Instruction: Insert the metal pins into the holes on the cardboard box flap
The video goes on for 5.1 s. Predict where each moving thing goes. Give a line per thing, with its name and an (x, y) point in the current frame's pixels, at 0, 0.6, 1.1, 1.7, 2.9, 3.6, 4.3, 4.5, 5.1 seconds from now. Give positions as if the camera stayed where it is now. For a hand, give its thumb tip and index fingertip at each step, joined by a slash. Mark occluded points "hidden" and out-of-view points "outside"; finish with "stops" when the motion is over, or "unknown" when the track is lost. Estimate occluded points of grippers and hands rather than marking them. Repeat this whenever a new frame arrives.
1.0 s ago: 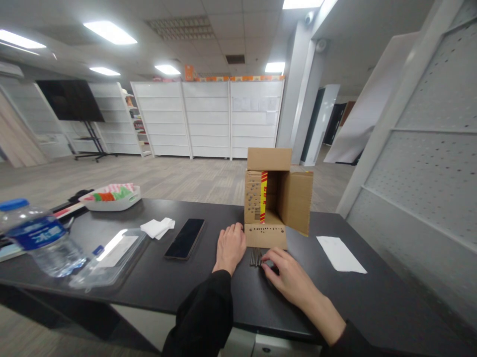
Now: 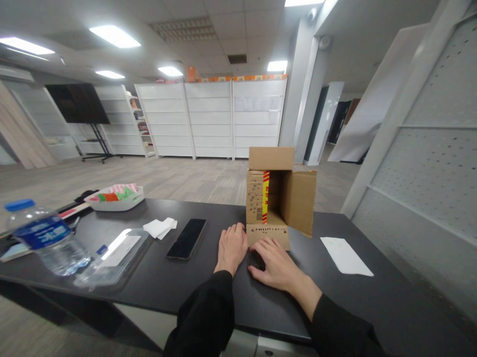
right hand: (252, 269)/(251, 256) (250, 263)/(253, 255) (249, 265)/(252, 256) (250, 266)/(250, 257) (251, 267)/(252, 257) (249, 264)/(253, 260) (255, 247)/(252, 251) (264, 234)/(259, 236) (266, 223)/(261, 225)

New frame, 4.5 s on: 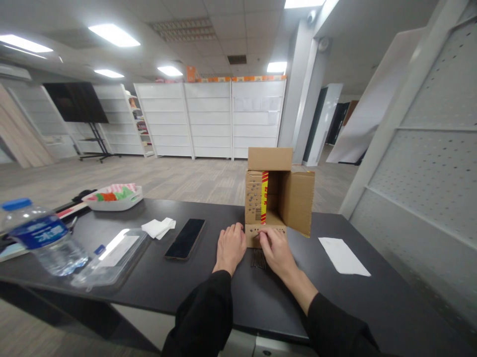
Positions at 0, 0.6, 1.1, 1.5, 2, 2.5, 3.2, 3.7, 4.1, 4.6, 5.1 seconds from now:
right hand: (262, 234)/(257, 236) (264, 224)/(260, 225) (261, 226)/(257, 226) (259, 228)/(256, 230) (258, 229)/(255, 230) (261, 234)/(258, 235) (250, 267)/(253, 254) (251, 265)/(253, 254) (252, 265)/(252, 253) (253, 262)/(251, 256) (256, 246)/(252, 251)

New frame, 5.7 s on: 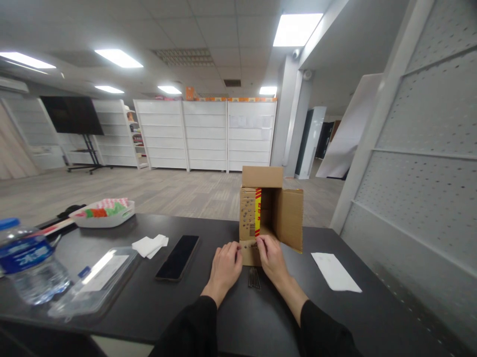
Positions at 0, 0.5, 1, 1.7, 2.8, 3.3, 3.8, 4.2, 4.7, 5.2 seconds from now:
right hand: (259, 239)/(255, 241) (257, 240)/(253, 242) (251, 245)/(250, 249) (253, 245)/(252, 248) (251, 287)/(248, 274) (251, 286)/(247, 275) (250, 286)/(248, 278) (250, 285)/(249, 280) (251, 273)/(249, 276) (263, 243)/(259, 244)

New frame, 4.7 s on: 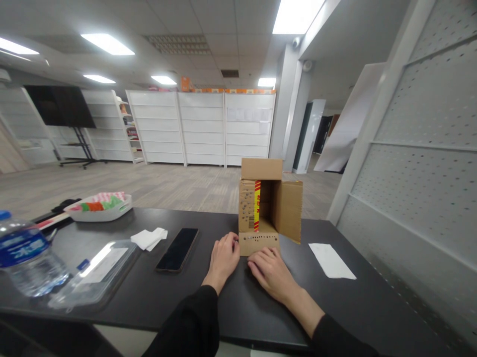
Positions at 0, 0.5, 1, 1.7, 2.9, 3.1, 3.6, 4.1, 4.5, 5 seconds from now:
right hand: (251, 264)/(249, 267) (262, 235)/(258, 236) (258, 234)/(254, 235) (255, 237)/(253, 239) (251, 280)/(248, 269) (250, 279)/(248, 270) (250, 277)/(247, 270) (252, 274)/(247, 271) (254, 256)/(249, 259) (263, 228)/(258, 232)

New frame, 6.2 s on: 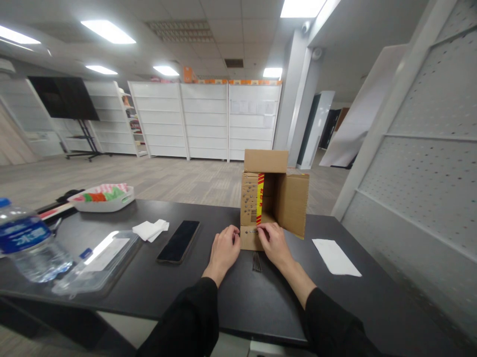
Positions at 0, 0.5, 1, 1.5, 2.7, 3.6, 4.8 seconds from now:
right hand: (260, 229)/(256, 230) (259, 232)/(257, 234) (262, 234)/(260, 235) (256, 270)/(254, 259) (255, 270)/(252, 263) (256, 260)/(252, 261) (266, 227)/(260, 227)

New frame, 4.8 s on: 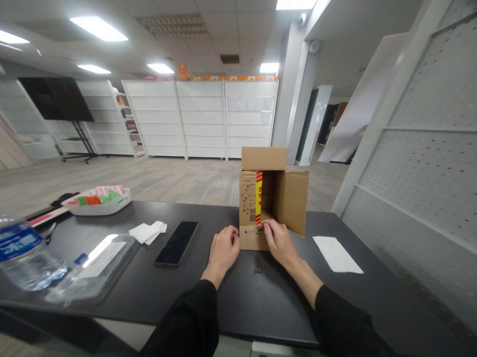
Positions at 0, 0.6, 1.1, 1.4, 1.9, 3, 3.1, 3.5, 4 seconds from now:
right hand: (266, 226)/(260, 226) (261, 230)/(257, 230) (261, 230)/(258, 230) (261, 231)/(258, 231) (262, 231)/(258, 232) (261, 256)/(255, 248) (259, 267)/(254, 255) (257, 273)/(251, 254) (258, 272)/(251, 254)

